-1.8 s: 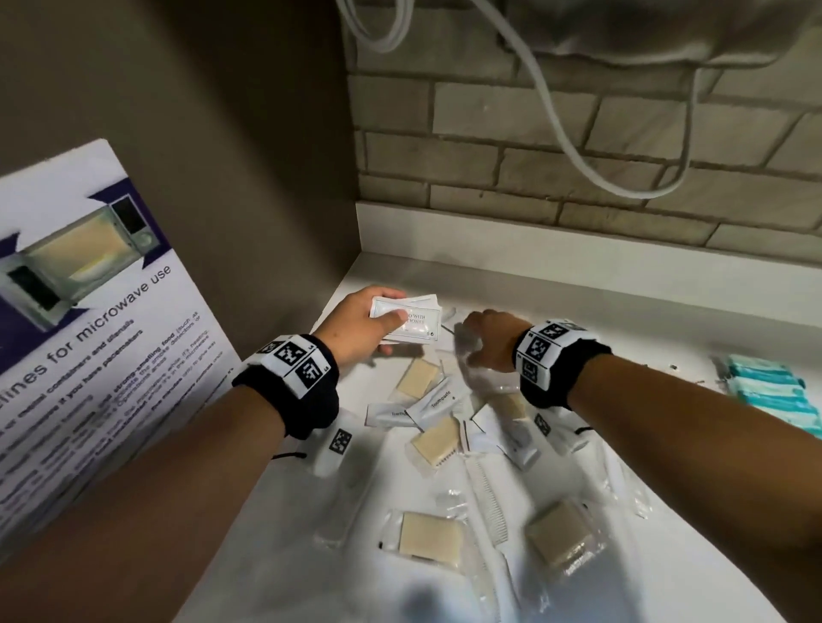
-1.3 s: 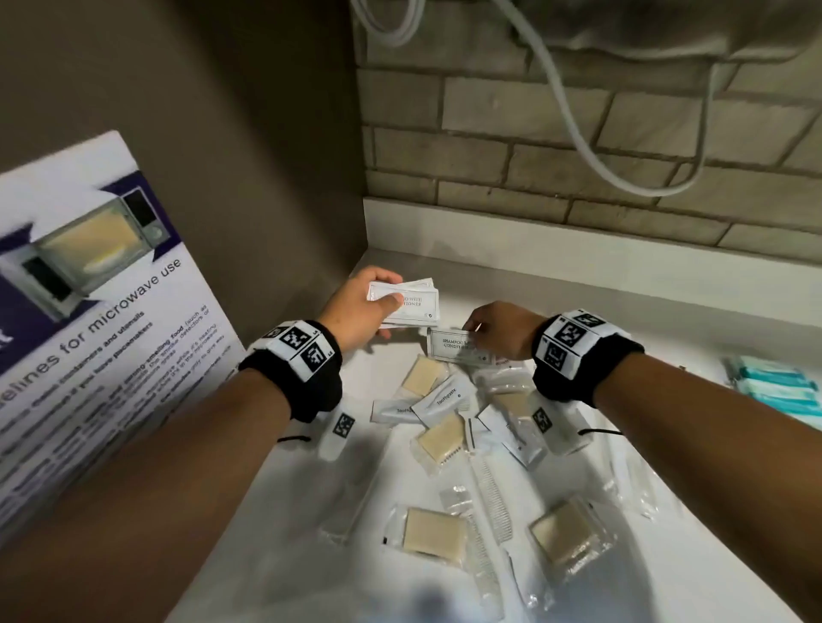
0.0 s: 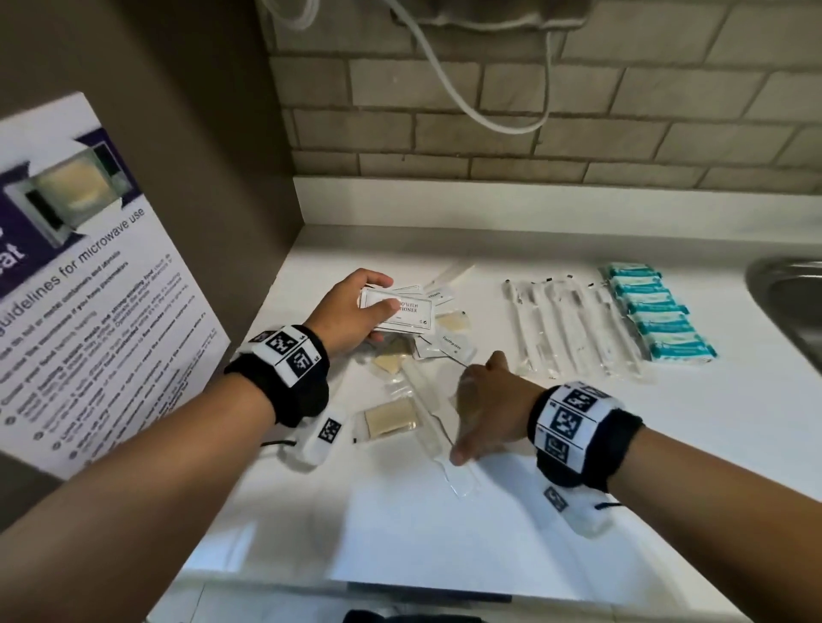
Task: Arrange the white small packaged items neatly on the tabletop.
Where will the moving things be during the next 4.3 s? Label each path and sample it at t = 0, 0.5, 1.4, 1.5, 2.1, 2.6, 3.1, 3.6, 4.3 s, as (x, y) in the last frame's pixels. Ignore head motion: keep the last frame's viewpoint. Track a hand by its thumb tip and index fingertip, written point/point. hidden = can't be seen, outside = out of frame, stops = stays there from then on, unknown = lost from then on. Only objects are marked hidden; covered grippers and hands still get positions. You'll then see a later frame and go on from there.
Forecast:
stack of white shampoo sachets: (398, 310) (360, 289) (366, 255) (361, 255) (432, 288) (456, 302) (454, 310) (451, 305) (466, 266)
wrapped yellow soap bar: (392, 417) (339, 413) (300, 461) stops
wrapped yellow soap bar: (390, 360) (364, 346) (358, 397) stops
comb in clear wrapper: (428, 392) (358, 365) (352, 419) stops
comb in clear wrapper: (447, 460) (389, 435) hidden hidden hidden hidden hidden hidden hidden
left hand: (396, 301)/(392, 285) (356, 279)/(354, 262) (360, 249)/(359, 232) (356, 248)/(354, 232) (434, 287)/(438, 272) (439, 305)/(441, 299) (435, 314)/(440, 299) (432, 308)/(436, 302) (441, 270)/(440, 262)
right hand: (451, 458)/(481, 423) (369, 410)/(395, 381) (354, 346)/(363, 334) (348, 348)/(354, 330) (449, 319)/(449, 291) (467, 302)/(464, 295) (469, 314)/(467, 301) (473, 318)/(476, 308) (484, 278)/(488, 265)

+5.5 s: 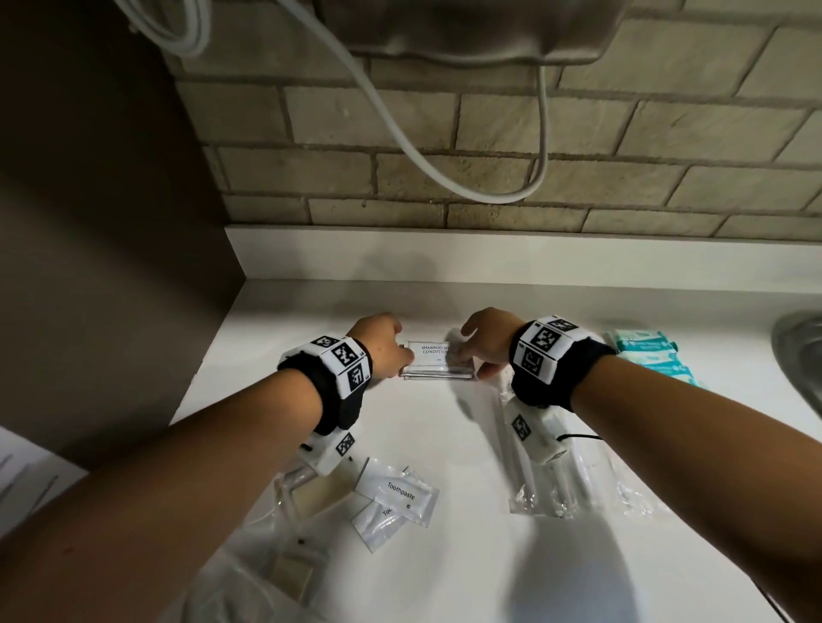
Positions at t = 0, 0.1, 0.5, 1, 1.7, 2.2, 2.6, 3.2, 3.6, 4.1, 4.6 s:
white toothpaste sachet: (397, 489) (397, 489) (397, 489) (397, 489) (397, 489) (373, 485) (381, 496) (290, 438) (212, 417) (153, 371) (174, 356)
white toothpaste sachet: (378, 523) (378, 523) (378, 523) (378, 523) (378, 523) (378, 523) (369, 522) (282, 458) hidden hidden hidden
white toothpaste sachet: hidden hidden hidden hidden hidden (312, 442) (312, 442) (252, 464) hidden hidden hidden
white toothpaste sachet: hidden hidden hidden hidden hidden hidden hidden hidden (207, 525) (209, 464) (169, 360)
left hand: (412, 354)/(398, 331) (418, 363)/(401, 324) (425, 390)/(426, 353) (423, 384)/(420, 361) (417, 381)/(421, 322) (304, 454)/(297, 431) (304, 454)/(304, 431) (255, 415)/(282, 428) (197, 420)/(207, 412) (130, 373)/(136, 360) (159, 356)/(162, 345)
right hand: (456, 358)/(465, 348) (456, 359)/(465, 333) (455, 389)/(445, 349) (459, 381)/(450, 359) (456, 389)/(444, 343) (390, 528)/(388, 474) (406, 515)/(410, 498) (312, 477)/(313, 430) (224, 476)/(233, 391) (225, 473)/(232, 461) (246, 408)/(236, 369)

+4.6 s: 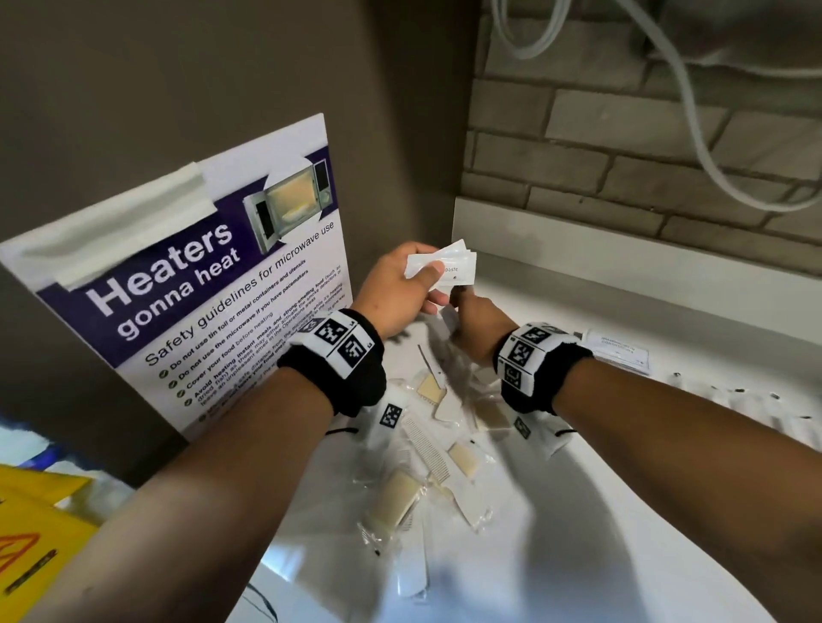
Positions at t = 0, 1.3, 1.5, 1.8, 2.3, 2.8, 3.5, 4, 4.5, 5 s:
white toothpaste sachet: (442, 267) (439, 270) (434, 272) (434, 274) (434, 273) (427, 279) (546, 332) (572, 341) (597, 402) (594, 480)
white toothpaste sachet: (432, 364) hidden hidden (425, 361) (420, 369) (416, 365) (556, 337) hidden hidden hidden
left hand: (438, 263)/(442, 256) (432, 265)/(436, 259) (429, 266)/(435, 259) (428, 268)/(431, 260) (427, 267)/(430, 260) (421, 272)/(418, 244) (551, 310)/(555, 313) (563, 321)/(590, 330) (614, 416)/(623, 404) (595, 486)/(587, 467)
right hand: (457, 329)/(454, 299) (432, 370)/(432, 357) (435, 367)/(441, 355) (447, 386)/(452, 349) (464, 381)/(462, 354) (436, 386)/(444, 368) (560, 363)/(581, 326) (602, 374)/(618, 322) (609, 441)/(627, 379) (606, 501)/(614, 492)

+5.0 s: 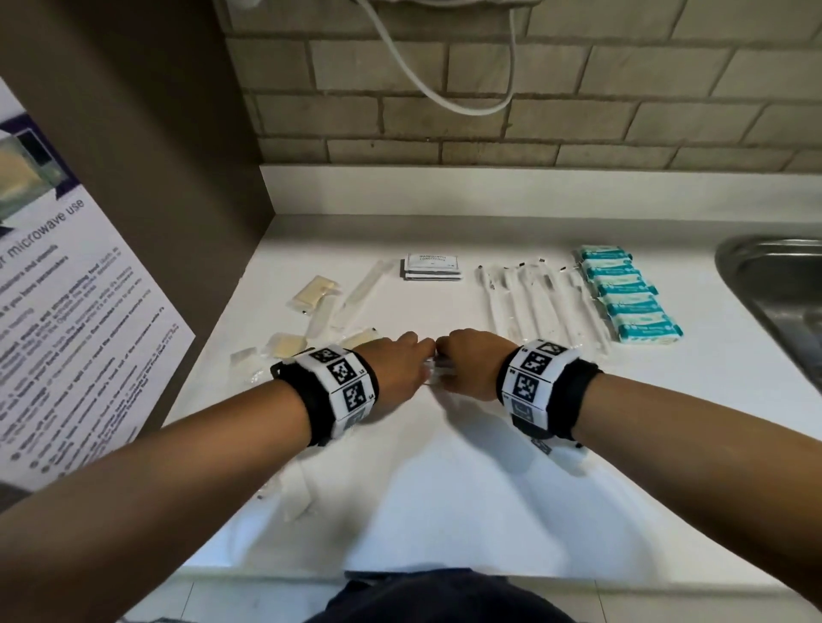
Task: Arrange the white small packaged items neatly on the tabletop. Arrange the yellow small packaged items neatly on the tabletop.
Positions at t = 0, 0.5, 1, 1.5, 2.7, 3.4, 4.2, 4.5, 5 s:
white toothpaste sachet: (435, 366) (441, 367) (438, 361) (437, 293) stops
wrapped yellow soap bar: (315, 293) (315, 293) (315, 293) (315, 293) (315, 293) (315, 293) (315, 293) (321, 288) (313, 276)
wrapped yellow soap bar: (360, 339) (360, 339) (360, 339) (360, 339) (360, 339) (360, 339) (343, 352) (340, 349) (335, 344)
left hand: (426, 365)/(423, 356) (426, 377)/(433, 368) (425, 360)/(428, 355) (430, 295)/(414, 282) (420, 314)/(418, 304) (422, 306)/(418, 297) (318, 292)/(291, 288) (329, 303)/(305, 286) (303, 283)/(296, 270)
right hand: (439, 373)/(446, 366) (458, 369)/(463, 376) (454, 364)/(450, 352) (453, 308)/(454, 285) (455, 313)/(448, 297) (453, 309)/(451, 293) (358, 347)/(351, 337) (345, 339)/(350, 344) (346, 334)/(341, 333)

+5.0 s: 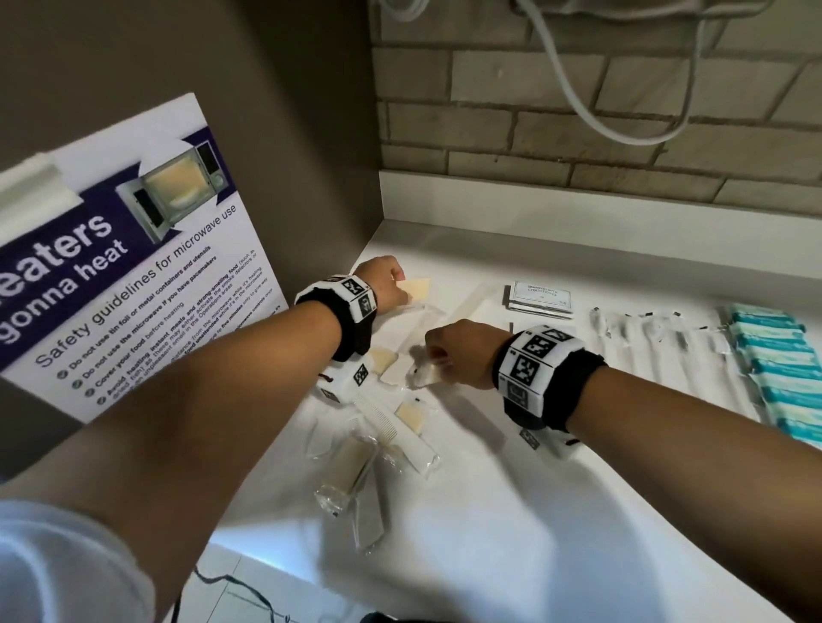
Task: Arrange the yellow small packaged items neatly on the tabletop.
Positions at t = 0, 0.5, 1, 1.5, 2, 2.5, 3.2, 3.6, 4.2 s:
wrapped yellow soap bar: (414, 290) (376, 356) (390, 356) (391, 310) (398, 327) (394, 328) (362, 307) (363, 323) (515, 349)
wrapped yellow soap bar: (347, 470) (347, 470) (347, 470) (347, 470) (347, 470) (347, 470) (334, 474) (350, 428) (515, 355)
wrapped yellow soap bar: (430, 372) (417, 355) hidden hidden hidden hidden hidden hidden hidden
wrapped yellow soap bar: (411, 416) (411, 416) (411, 416) (410, 425) (421, 338) (396, 335) hidden hidden hidden
left hand: (405, 298)/(400, 283) (364, 357)/(372, 343) (383, 371)/(372, 345) (383, 318)/(378, 300) (388, 331)/(400, 303) (413, 318)/(409, 322) (356, 296)/(343, 282) (354, 316)/(347, 298) (523, 381)/(529, 347)
right hand: (443, 363)/(438, 361) (420, 357)/(410, 342) (423, 403)/(424, 401) (426, 443)/(397, 403) (441, 357)/(432, 320) (401, 369)/(402, 303) (349, 480)/(319, 445) (363, 430)/(359, 412) (520, 376)/(534, 317)

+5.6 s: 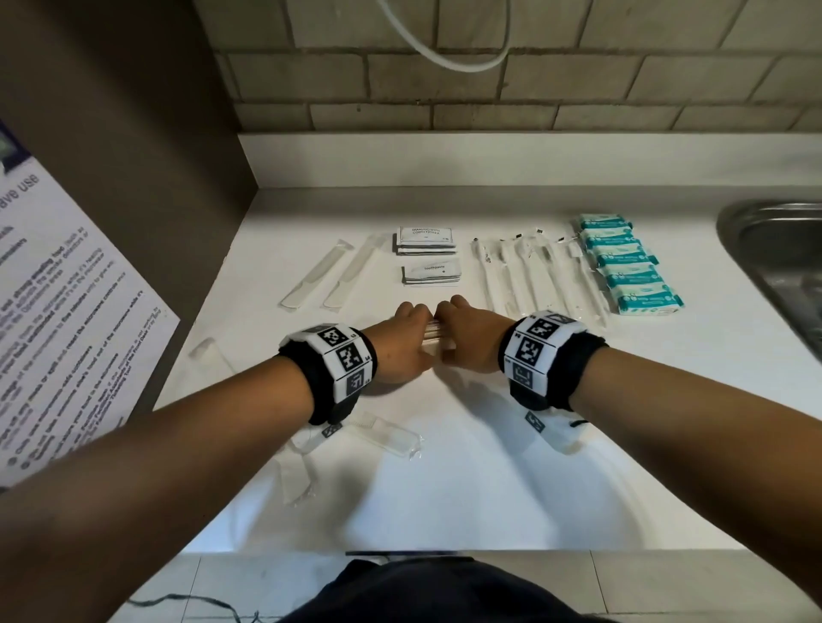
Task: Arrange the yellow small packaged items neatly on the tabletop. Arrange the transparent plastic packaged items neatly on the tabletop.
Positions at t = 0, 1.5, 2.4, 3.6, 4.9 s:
wrapped yellow soap bar: (433, 334) (430, 324) (434, 304) stops
comb in clear wrapper: (383, 434) (383, 434) (383, 434) (360, 422) (256, 388)
comb in clear wrapper: (316, 274) (316, 274) (316, 274) (324, 267) (239, 401)
left hand: (434, 352)/(425, 329) (419, 329)/(413, 301) (429, 310)/(408, 286) (359, 280)/(333, 258) (249, 381)/(176, 375)
right hand: (440, 355)/(441, 329) (445, 338)/(450, 301) (451, 310)/(460, 299) (338, 427)/(357, 389) (256, 458)/(283, 415)

